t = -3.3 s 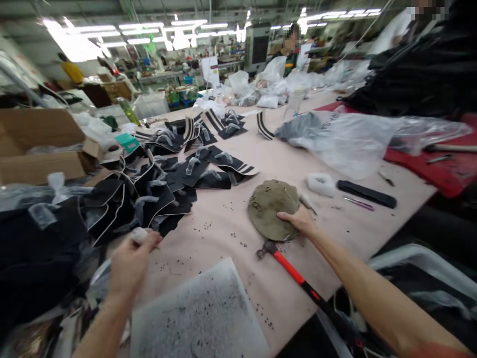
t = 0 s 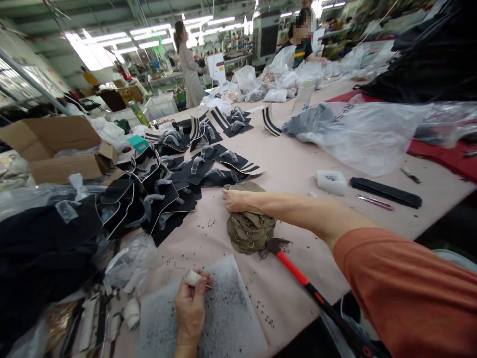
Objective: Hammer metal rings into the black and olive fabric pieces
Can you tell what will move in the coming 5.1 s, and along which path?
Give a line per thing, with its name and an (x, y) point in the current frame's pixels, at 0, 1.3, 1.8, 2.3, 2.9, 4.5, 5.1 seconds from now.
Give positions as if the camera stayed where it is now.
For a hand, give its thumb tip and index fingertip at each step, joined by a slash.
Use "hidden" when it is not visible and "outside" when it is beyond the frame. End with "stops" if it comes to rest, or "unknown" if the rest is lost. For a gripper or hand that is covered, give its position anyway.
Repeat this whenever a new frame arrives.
white-handled punch tool: (194, 279) (193, 279) (192, 283) (196, 279) (117, 261) (176, 314) (111, 350)
stack of olive fabric pieces: (250, 221) (251, 221) (249, 226) (253, 233) (247, 232) (251, 235) (251, 235)
small clear plastic bag: (130, 264) (130, 264) (130, 264) (130, 264) (83, 286) (108, 274) (108, 274)
left hand: (203, 278)/(199, 274) (204, 278)/(200, 273) (205, 278)/(200, 275) (204, 280)/(201, 276) (127, 260)/(124, 265) (184, 313)/(189, 307) (132, 330)/(136, 327)
right hand: (229, 208)/(228, 212) (228, 218)/(243, 196) (233, 234)/(237, 207) (247, 222)/(253, 210) (256, 231)/(259, 215) unknown

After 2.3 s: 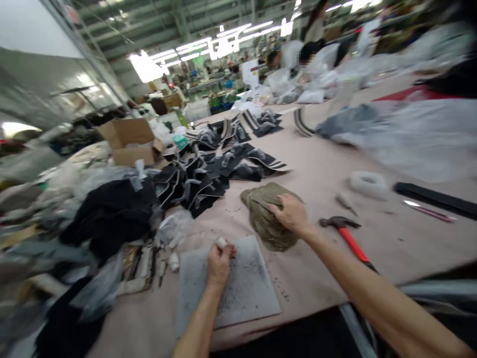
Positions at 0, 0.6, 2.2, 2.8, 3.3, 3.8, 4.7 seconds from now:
white-handled punch tool: (222, 244) (164, 223) (206, 264) (163, 275) (222, 252) (224, 246) (233, 246)
small clear plastic bag: (174, 229) (148, 231) (160, 229) stops
left hand: (229, 244)/(225, 244) (170, 223)/(168, 227) (213, 262)/(215, 262) (176, 265)/(177, 267) (230, 255)/(227, 247) (231, 247)/(228, 243) (241, 251)/(239, 246)
right hand: (268, 207)/(275, 199) (277, 218)/(281, 206) unknown

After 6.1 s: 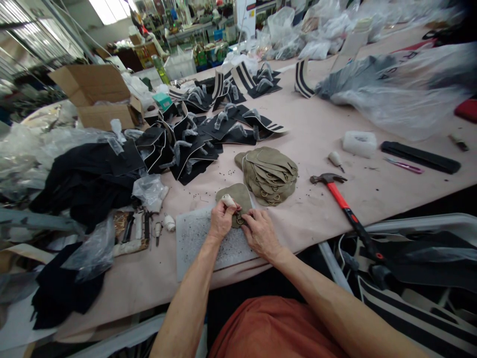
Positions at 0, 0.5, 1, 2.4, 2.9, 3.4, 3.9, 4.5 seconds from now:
white-handled punch tool: (229, 201) (237, 202) (236, 204) (237, 209) (235, 208) (235, 203) (207, 208) (205, 211)
red and black claw hammer: (345, 207) (345, 207) (341, 213) (274, 206) (324, 205) (325, 212) stops
left hand: (236, 204)/(234, 203) (241, 210)/(239, 208) (240, 212)/(239, 210) (240, 213)/(240, 211) (239, 215)/(239, 201) (243, 208)/(237, 206) (217, 206)/(212, 209) (212, 212)/(208, 214)
right hand: (245, 225)/(241, 220) (287, 207)/(289, 198) (330, 212)/(332, 211) (272, 211)/(282, 219) (318, 207)/(320, 212) (243, 221)/(240, 216) (244, 211)/(250, 203) (241, 210)/(246, 200)

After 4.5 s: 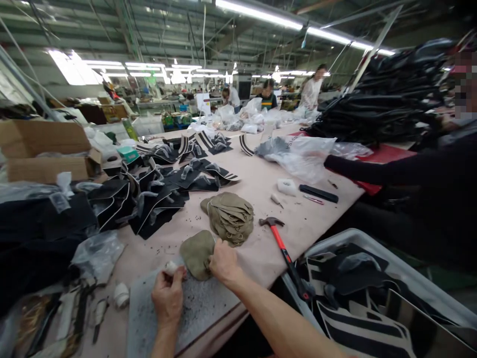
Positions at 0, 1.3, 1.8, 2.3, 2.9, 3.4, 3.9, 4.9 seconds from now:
white-handled punch tool: (171, 268) (170, 274) (174, 273) (178, 272) (172, 265) (173, 266) (174, 267) (158, 267)
olive fabric flap with buckle: (198, 254) (183, 225) stops
olive fabric flap with buckle: hidden hidden hidden hidden hidden hidden (230, 204) (199, 263)
white plastic punching board: (183, 308) (183, 308) (183, 308) (183, 308) (183, 308) (183, 308) (183, 308) (192, 300)
bunch of black fabric pieces: (155, 212) (155, 212) (142, 213) (137, 207) (142, 205) stops
right hand: (211, 259)/(215, 247) (166, 223)/(153, 201) (141, 214)/(136, 198) (146, 207)/(139, 193) (258, 211)/(258, 213) (251, 212)/(249, 211) (243, 203)/(243, 203) (222, 268)/(224, 257)

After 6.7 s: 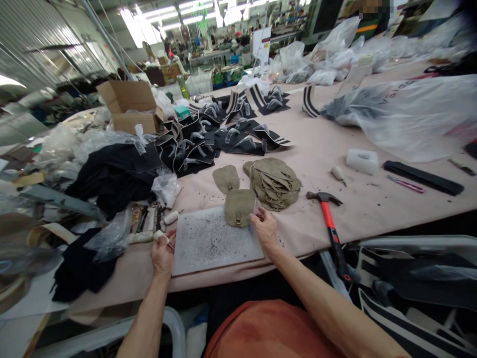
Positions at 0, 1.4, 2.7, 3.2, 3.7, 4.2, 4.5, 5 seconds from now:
white-handled punch tool: (160, 237) (208, 213) (229, 203) (239, 207) stops
red and black claw hammer: (331, 226) (331, 226) (331, 226) (331, 226) (331, 226) (325, 232) (288, 189) (279, 175)
left hand: (165, 232)/(171, 235) (214, 211)/(212, 212) (236, 204)/(233, 205) (244, 211)/(242, 209) unknown
right hand: (251, 214)/(255, 208) (242, 203)/(248, 203) (246, 218)/(251, 211) (273, 215)/(277, 207) (319, 226)/(325, 232) (312, 227)/(316, 226) (286, 200)/(291, 211) (277, 189)/(279, 197)

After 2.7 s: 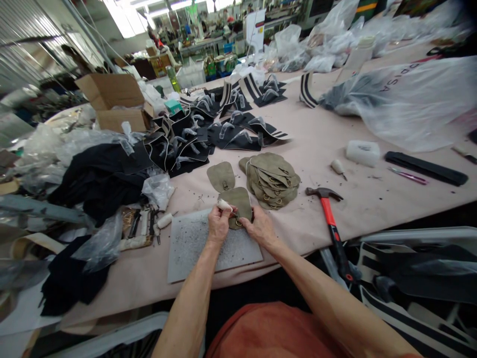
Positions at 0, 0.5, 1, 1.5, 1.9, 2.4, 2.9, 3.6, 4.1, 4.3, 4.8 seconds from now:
white-handled punch tool: (224, 205) (235, 208) (235, 206) (235, 205) (236, 205) (234, 206) (236, 208) (235, 207) (222, 203) (198, 192) (196, 212)
red and black claw hammer: (330, 221) (330, 221) (330, 221) (318, 237) (274, 196) (268, 177) (278, 164) (284, 222) (304, 239) stops
left hand: (231, 206)/(228, 206) (240, 212)/(238, 210) unknown
right hand: (242, 218)/(248, 211) (270, 215)/(274, 206) (318, 224)/(324, 230) (311, 226)/(315, 225) (283, 202)/(289, 213) (273, 191)/(276, 199) (276, 184)/(278, 196) (277, 226)/(279, 220) (237, 225)/(240, 224) (236, 226)/(237, 223) (252, 203)/(250, 203)

